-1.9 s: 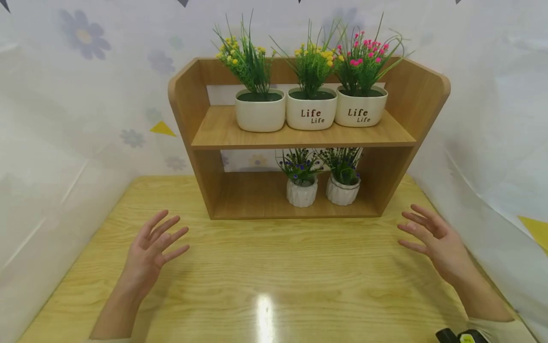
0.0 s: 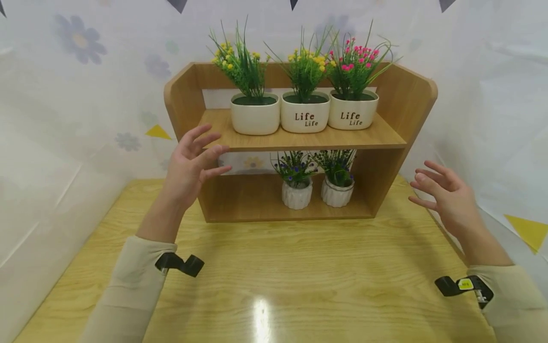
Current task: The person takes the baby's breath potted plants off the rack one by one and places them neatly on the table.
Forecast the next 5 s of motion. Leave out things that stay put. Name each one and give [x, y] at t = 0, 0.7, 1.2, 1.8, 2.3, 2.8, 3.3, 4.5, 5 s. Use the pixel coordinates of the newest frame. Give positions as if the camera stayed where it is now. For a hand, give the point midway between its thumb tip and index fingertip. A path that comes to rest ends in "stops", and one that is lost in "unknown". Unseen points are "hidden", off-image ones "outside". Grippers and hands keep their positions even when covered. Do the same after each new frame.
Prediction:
yellow baby's breath in plain white oval pot: [254, 101] [254, 101] [254, 101] [254, 101] [255, 103] [255, 103] [255, 102] [242, 106] [236, 117]
left hand: [218, 135] [226, 104] [233, 101] [238, 98] [246, 102] [247, 102] [247, 102] [236, 106] [227, 117]
right hand: [425, 171] [427, 154] [424, 145] [411, 136] [404, 134] stops

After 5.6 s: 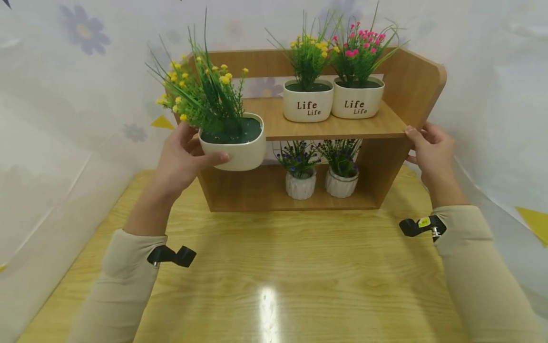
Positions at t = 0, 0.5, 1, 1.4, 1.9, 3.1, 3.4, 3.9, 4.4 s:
yellow baby's breath in plain white oval pot: [230, 130] [220, 156] [200, 184] [182, 203] [168, 219] [159, 222] [155, 223] [148, 225] [146, 228]
left hand: [223, 135] [214, 160] [194, 191] [178, 210] [163, 223] [156, 226] [153, 227] [145, 229] [142, 239]

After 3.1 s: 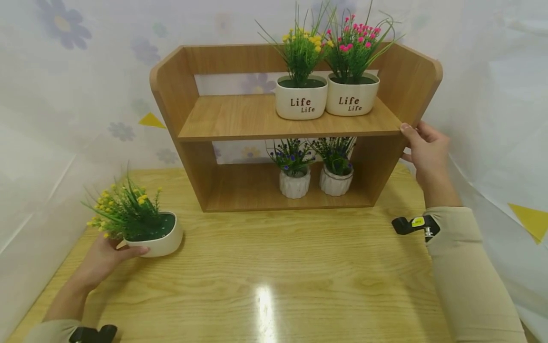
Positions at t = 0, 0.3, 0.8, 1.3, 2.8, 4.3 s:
yellow baby's breath in plain white oval pot: [147, 225] [144, 226] [137, 228] [134, 231] stops
left hand: [145, 229] [142, 230] [133, 233] [130, 243] [113, 262] [193, 251]

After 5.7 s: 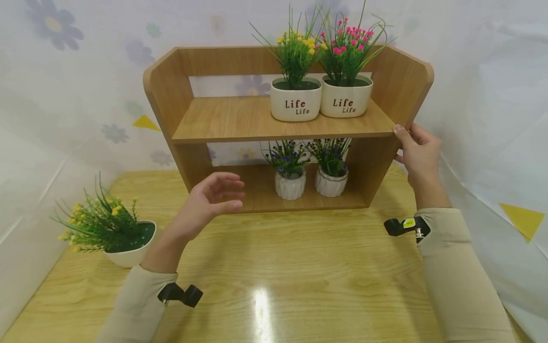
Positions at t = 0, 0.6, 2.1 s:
left hand: [243, 193] [248, 157] [274, 91]

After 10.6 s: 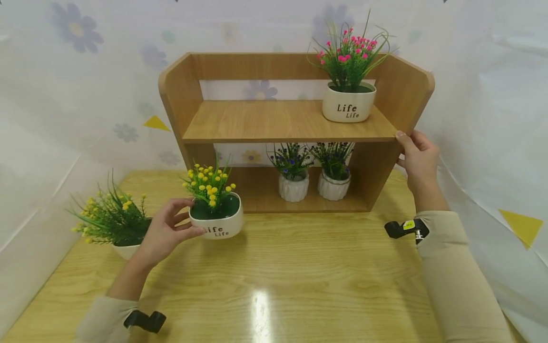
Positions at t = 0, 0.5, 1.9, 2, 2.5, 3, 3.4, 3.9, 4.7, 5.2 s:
yellow baby's breath in white 'Life' pot: [214, 207] [207, 220] [202, 228] stops
left hand: [201, 217] [194, 229] [190, 237] [190, 236] [187, 238] [184, 254] [207, 255] [248, 244] [281, 208] [297, 184]

